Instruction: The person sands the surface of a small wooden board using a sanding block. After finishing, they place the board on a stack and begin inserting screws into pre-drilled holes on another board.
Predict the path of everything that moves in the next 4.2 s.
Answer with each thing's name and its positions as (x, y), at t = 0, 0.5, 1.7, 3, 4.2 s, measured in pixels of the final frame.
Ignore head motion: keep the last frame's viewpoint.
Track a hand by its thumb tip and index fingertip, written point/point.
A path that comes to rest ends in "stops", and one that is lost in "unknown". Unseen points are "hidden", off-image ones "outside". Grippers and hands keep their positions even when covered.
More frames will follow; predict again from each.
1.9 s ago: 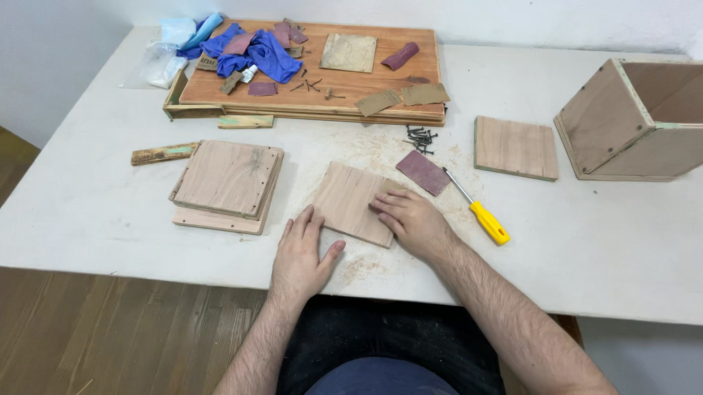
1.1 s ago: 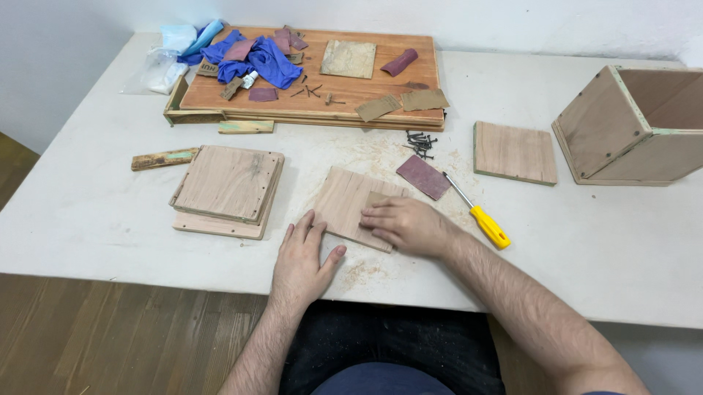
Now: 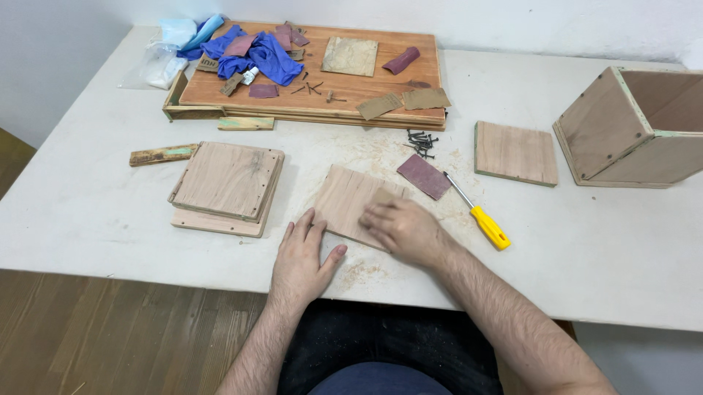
brown sandpaper piece: (379, 205) (380, 195) (370, 211) (366, 209) (355, 195)
right hand: (363, 232)/(358, 219) (370, 216)/(365, 203) (357, 241)/(354, 228) (355, 237)/(351, 228) (343, 219)/(337, 209)

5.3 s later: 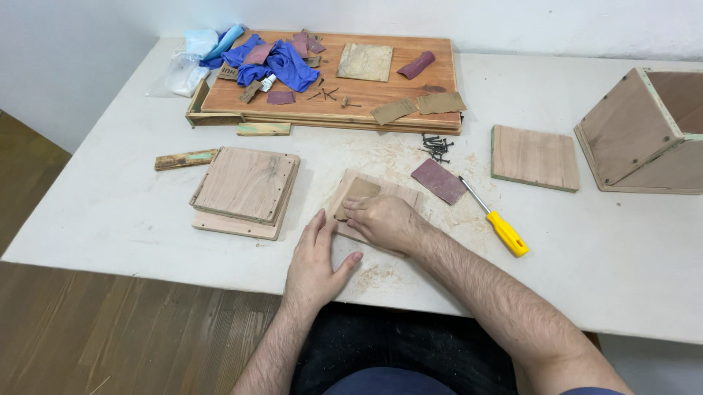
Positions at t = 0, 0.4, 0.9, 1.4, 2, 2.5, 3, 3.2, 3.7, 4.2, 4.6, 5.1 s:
brown sandpaper piece: (357, 199) (352, 176) (327, 210) (334, 198) (332, 206) (353, 183) (348, 183) (334, 204) (330, 208) (345, 191) (332, 205) (327, 209)
left hand: (362, 255)/(334, 224) (373, 275)/(361, 242) (374, 280)/(361, 244) (374, 279)/(361, 241) (372, 277)/(360, 244) stops
right hand: (345, 223)/(343, 215) (341, 194)/(337, 188) (323, 232)/(313, 227) (326, 222)/(315, 215) (332, 227)/(322, 220) (343, 202)/(336, 193) (338, 203)/(332, 194) (327, 225)/(320, 215) (327, 230)/(318, 223) (337, 214)/(327, 205) (328, 226)/(317, 219) (325, 231)/(315, 224)

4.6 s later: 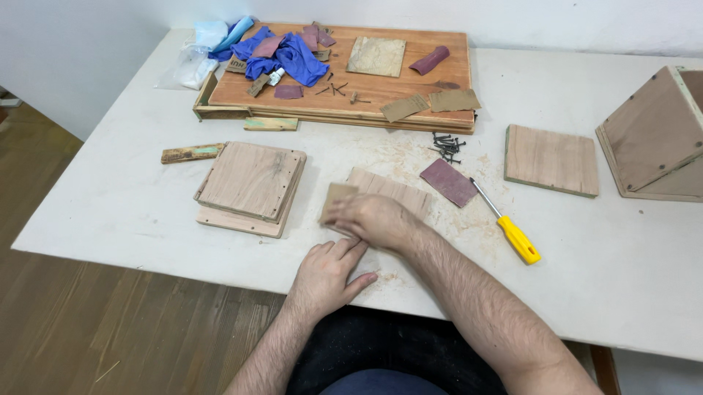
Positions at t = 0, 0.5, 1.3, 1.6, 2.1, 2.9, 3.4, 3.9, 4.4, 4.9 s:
brown sandpaper piece: (338, 204) (332, 208) (348, 189) (367, 170) (345, 180) (346, 219) (356, 204) (372, 220) (394, 231) (481, 225)
left hand: (374, 275)/(366, 244) (375, 275)/(365, 246) (377, 276)/(367, 242) (377, 278)/(367, 243) (376, 277)/(366, 242) (365, 259)/(328, 214) (361, 254)/(329, 215) (363, 253)/(333, 217) (363, 254)/(336, 220) (363, 209)/(338, 188)
right hand: (333, 225)/(322, 218) (330, 231)/(321, 223) (347, 214)/(338, 206) (355, 188)/(351, 178) (342, 200)/(331, 192) (350, 244)/(341, 238) (352, 226)/(345, 218) (374, 246)/(364, 236) (393, 257)/(386, 245) (426, 246)/(433, 211)

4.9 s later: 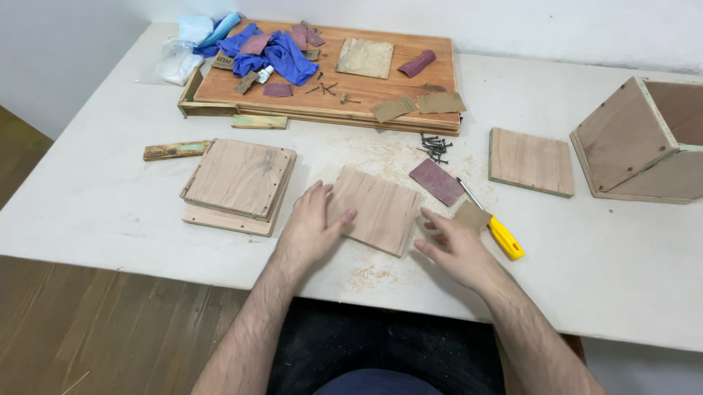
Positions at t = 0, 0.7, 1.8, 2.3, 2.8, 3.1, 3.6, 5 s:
small square plywood board: (370, 210) (370, 176) (360, 187) (238, 169) stops
small square plywood board: (531, 161) (531, 161) (531, 161) (531, 161) (531, 161) (531, 161) (535, 160) (387, 189)
left hand: (356, 208)/(329, 188) (320, 189)/(315, 168) (326, 182)/(316, 185) (201, 139)/(197, 148) (209, 147)/(199, 152) (212, 139)/(190, 136) (431, 173)/(418, 148) (369, 182)/(340, 160)
right hand: (416, 245)/(423, 210) (425, 207)/(432, 164) (394, 222)/(408, 183) (381, 233)/(383, 212) (383, 226)/(383, 222) (391, 227)/(390, 222) (554, 161)/(551, 160) (417, 242)/(421, 197)

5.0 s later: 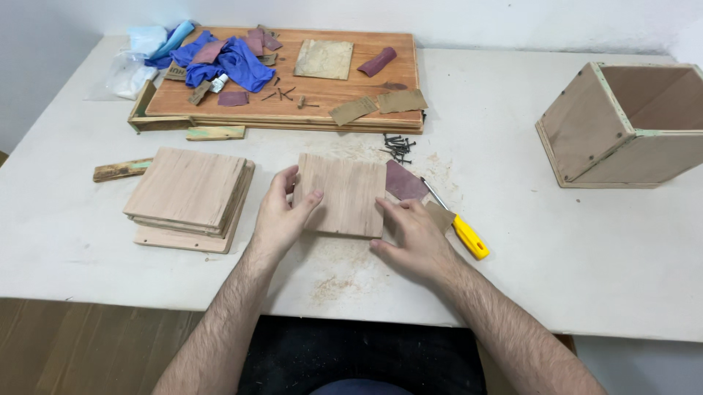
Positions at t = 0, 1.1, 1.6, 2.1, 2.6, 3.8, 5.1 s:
small square plywood board: (341, 196) (341, 227) (342, 229) (342, 233) (340, 230) (353, 231) (355, 242)
brown sandpaper piece: (437, 217) (421, 233) (429, 236) (356, 216) (345, 222) (377, 250) (360, 282)
left hand: (322, 191)/(294, 169) (327, 204)/(323, 188) (339, 207)/(342, 197) (350, 215)/(355, 204) (343, 196)/(346, 200) (346, 214)/(355, 191) (348, 219)/(358, 201)
right hand: (376, 249)/(380, 201) (419, 220)/(427, 206) (440, 219)/(445, 217) (374, 196)/(379, 187) (347, 235)/(342, 221) (369, 274)/(358, 261) (354, 304)/(340, 293)

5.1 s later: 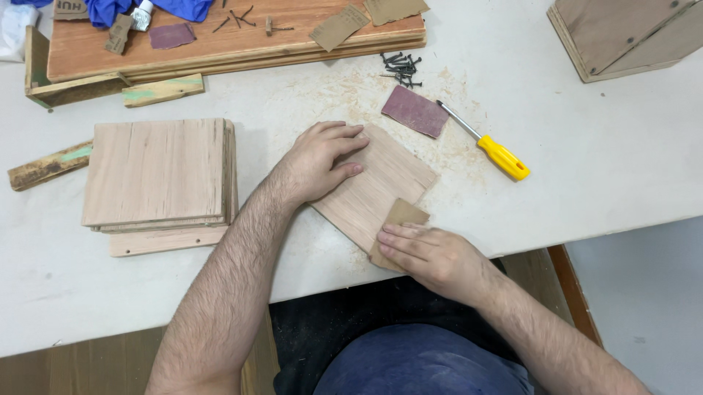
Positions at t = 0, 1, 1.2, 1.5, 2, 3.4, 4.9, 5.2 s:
brown sandpaper piece: (399, 233) (405, 217) (439, 188) (425, 196) (423, 190) (426, 192) (408, 217) (402, 220)
right hand: (396, 257)/(379, 249) (395, 242)/(381, 231) (422, 212)/(413, 193) (409, 221)/(396, 208) (403, 213)/(397, 195) (410, 219)/(401, 204) (405, 241)/(392, 230) (403, 244)/(385, 235)

